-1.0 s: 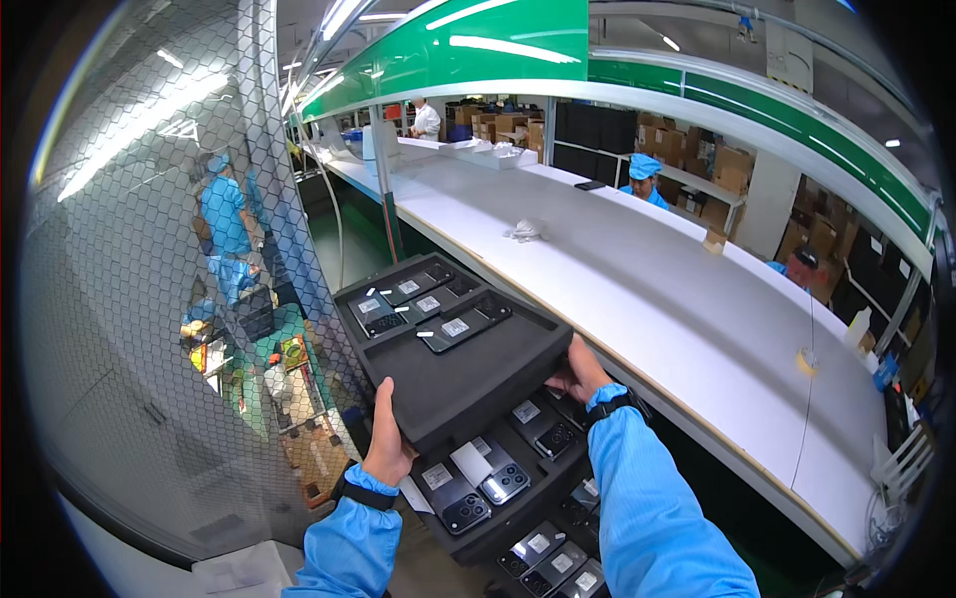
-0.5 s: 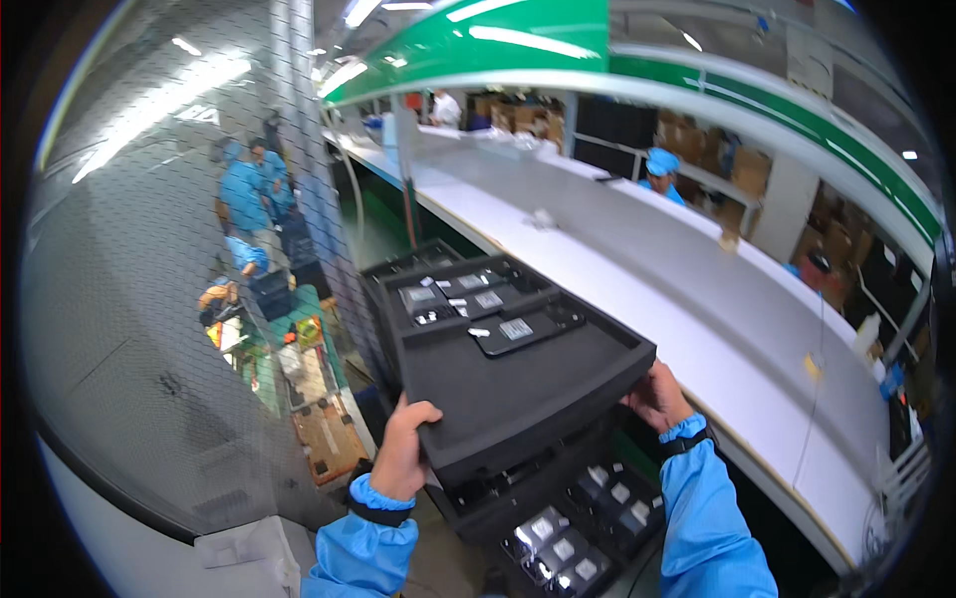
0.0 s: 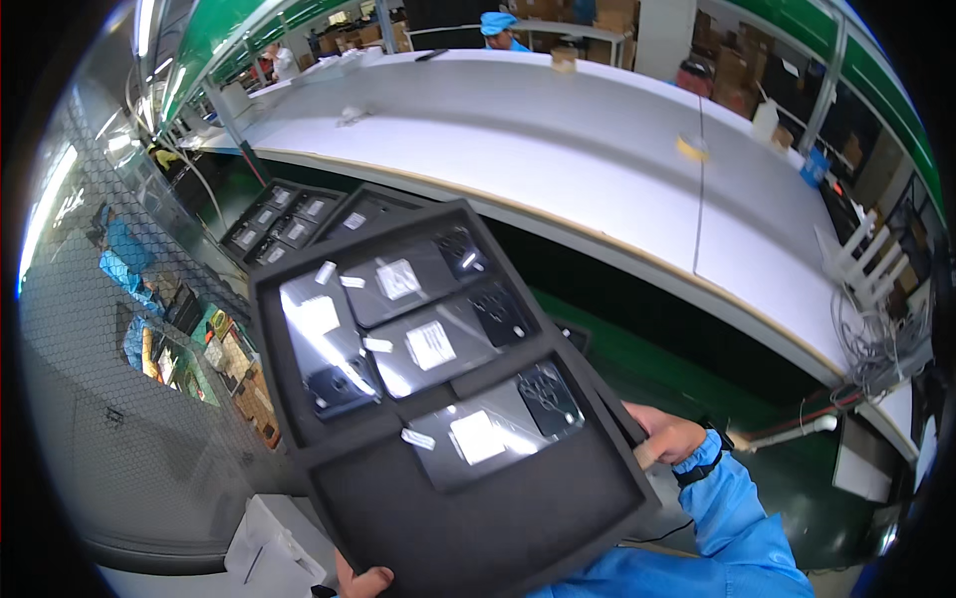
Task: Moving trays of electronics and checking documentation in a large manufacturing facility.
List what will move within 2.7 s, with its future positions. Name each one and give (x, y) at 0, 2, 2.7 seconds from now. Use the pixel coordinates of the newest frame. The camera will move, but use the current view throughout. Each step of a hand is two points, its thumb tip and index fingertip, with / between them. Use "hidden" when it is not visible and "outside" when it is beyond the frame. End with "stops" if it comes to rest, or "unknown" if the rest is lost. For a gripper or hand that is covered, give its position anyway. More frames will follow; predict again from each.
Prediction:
black foam tray with four phones: (448, 404) (540, 401) (541, 398)
left hand: (386, 565)/(381, 528) (491, 418)/(473, 387) (486, 419)/(470, 385)
right hand: (633, 464)/(588, 409) (610, 437)/(623, 413) (607, 434)/(619, 407)

